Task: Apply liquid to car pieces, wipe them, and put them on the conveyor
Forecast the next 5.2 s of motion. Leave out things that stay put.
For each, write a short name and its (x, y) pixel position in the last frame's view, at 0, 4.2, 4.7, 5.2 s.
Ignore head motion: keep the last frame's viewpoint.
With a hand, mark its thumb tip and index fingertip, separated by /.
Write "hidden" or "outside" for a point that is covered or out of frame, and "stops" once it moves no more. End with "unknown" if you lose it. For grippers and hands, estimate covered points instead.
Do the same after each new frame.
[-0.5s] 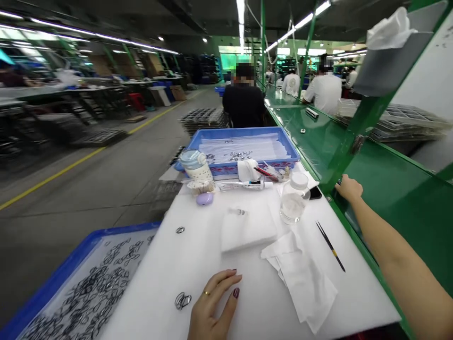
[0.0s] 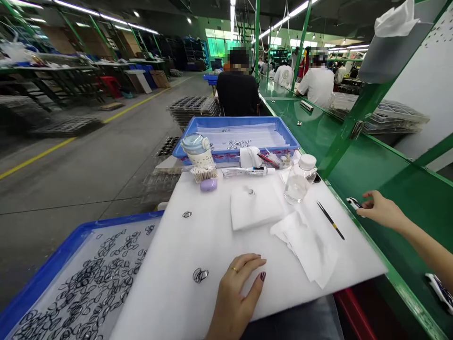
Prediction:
black and white toy car: (440, 291) (278, 260) stops
syringe with orange tip: (250, 192) (270, 190) (295, 249) (298, 249)
left hand: (260, 270)/(267, 262) (276, 270)/(270, 254) (277, 266)/(271, 256) (278, 266)/(272, 256)
right hand: (358, 203)/(364, 198) (253, 199)/(258, 206) (282, 253)/(307, 253) (279, 255)/(300, 256)

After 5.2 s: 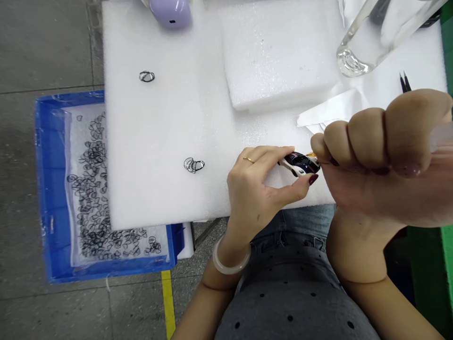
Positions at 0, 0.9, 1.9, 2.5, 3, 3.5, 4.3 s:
syringe with orange tip: (396, 146) hidden outside stops
white tissue: (333, 110) (333, 110) (371, 153) (384, 166) hidden hidden outside
small black-rimmed car window piece: hidden hidden hidden (197, 160) (177, 163) (171, 161) (249, 175)
left hand: (313, 170)/(303, 156) (305, 185)/(301, 158) (290, 193)/(300, 175) (191, 165)/(195, 158) (163, 167)/(173, 162) (162, 166)/(170, 158) (240, 171)/(250, 171)

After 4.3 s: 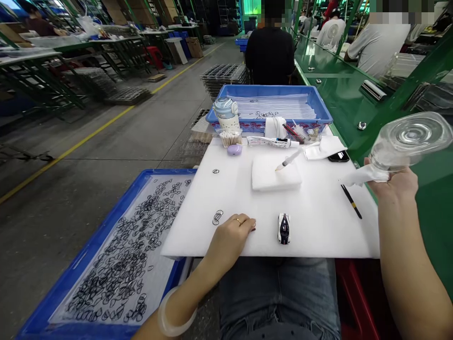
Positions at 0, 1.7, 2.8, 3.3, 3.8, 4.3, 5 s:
white tissue: (361, 176) (339, 231) (296, 234) (299, 228) (306, 231) (299, 231) (296, 229)
clear bottle with white cap: (407, 144) (317, 160) stops
small black-rimmed car window piece: (253, 228) (283, 255) (276, 235) (278, 234) (287, 230) hidden hidden
left hand: (248, 224)/(254, 225) (283, 261)/(289, 255) (279, 233)/(279, 233) (280, 236)/(278, 231) (285, 235)/(289, 229) (280, 229)/(282, 220) (282, 236)/(288, 217)
right hand: (398, 160)/(390, 151) (368, 207)/(363, 221) (299, 239)/(296, 238) (302, 234)/(297, 232) (297, 226)/(294, 230) (293, 228)/(292, 229) (298, 231)/(295, 229)

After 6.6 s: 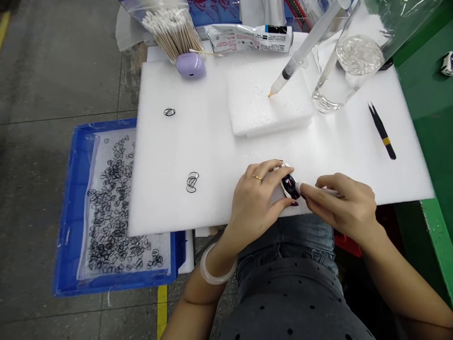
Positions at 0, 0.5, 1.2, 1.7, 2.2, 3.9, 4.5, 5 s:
black and white toy car: (447, 64) (447, 64) (447, 64) (447, 64) (447, 64) outside (273, 193) (269, 203)
black and white toy car: (290, 184) (287, 182) (289, 182) (290, 183) (288, 182) outside stops
syringe with orange tip: (304, 49) (304, 49) (304, 49) (304, 49) (304, 49) (304, 49) (304, 49) (304, 35)
white tissue: (302, 189) (301, 186) (302, 188) (305, 187) (296, 186) (347, 154) stops
left hand: (292, 198)/(292, 171) (290, 194)/(295, 172) (292, 198)/(294, 173) (291, 196)/(294, 173) (290, 196)/(293, 172) (282, 187)/(282, 170) (274, 201)/(269, 164) (280, 204)/(281, 175)
right hand: (305, 189)/(301, 187) (303, 189)/(299, 187) (300, 195)/(297, 190) (308, 192)/(304, 188) (299, 189)/(296, 186) outside (286, 175)/(272, 174) (278, 61)/(276, 77)

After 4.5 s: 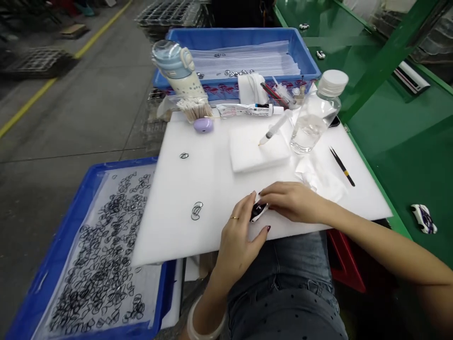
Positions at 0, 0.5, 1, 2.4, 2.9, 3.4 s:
syringe with orange tip: (276, 127) (275, 119) (306, 185) (300, 190) (300, 191) (262, 125)
left hand: (265, 223)/(259, 192) (269, 226)/(269, 201) (271, 209)/(267, 198) (271, 209)/(267, 199) (273, 209)/(267, 199) (272, 221)/(267, 199)
right hand: (272, 200)/(262, 200) (261, 132)/(261, 137) (318, 168)/(300, 202) (320, 169)/(295, 207) (324, 169)/(294, 211) unknown

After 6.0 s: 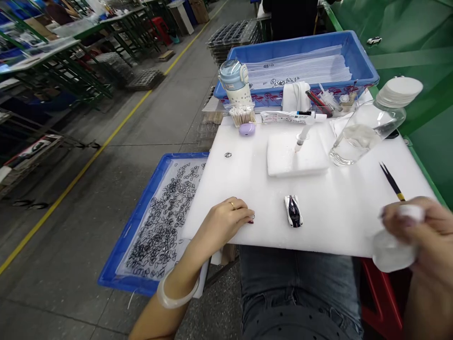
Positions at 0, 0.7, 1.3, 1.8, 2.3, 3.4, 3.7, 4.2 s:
white tissue: (396, 241) (325, 224) (289, 215) (287, 219) (296, 227) (310, 206) stops
small black-rimmed car window piece: (252, 220) (278, 216) (281, 221) (281, 220) (283, 220) (295, 209) (291, 209) (291, 212)
left hand: (251, 215)/(256, 217) (277, 216)/(282, 212) (281, 220)/(281, 218) (284, 221)/(282, 217) (285, 221)/(280, 217) (297, 214)/(298, 208) (288, 210)/(292, 208) (288, 211)/(291, 211)
right hand: (366, 218)/(367, 220) (312, 225)/(316, 226) (298, 223)/(293, 220) (298, 229)/(291, 224) (308, 232)/(298, 228) (304, 207)/(301, 206) stops

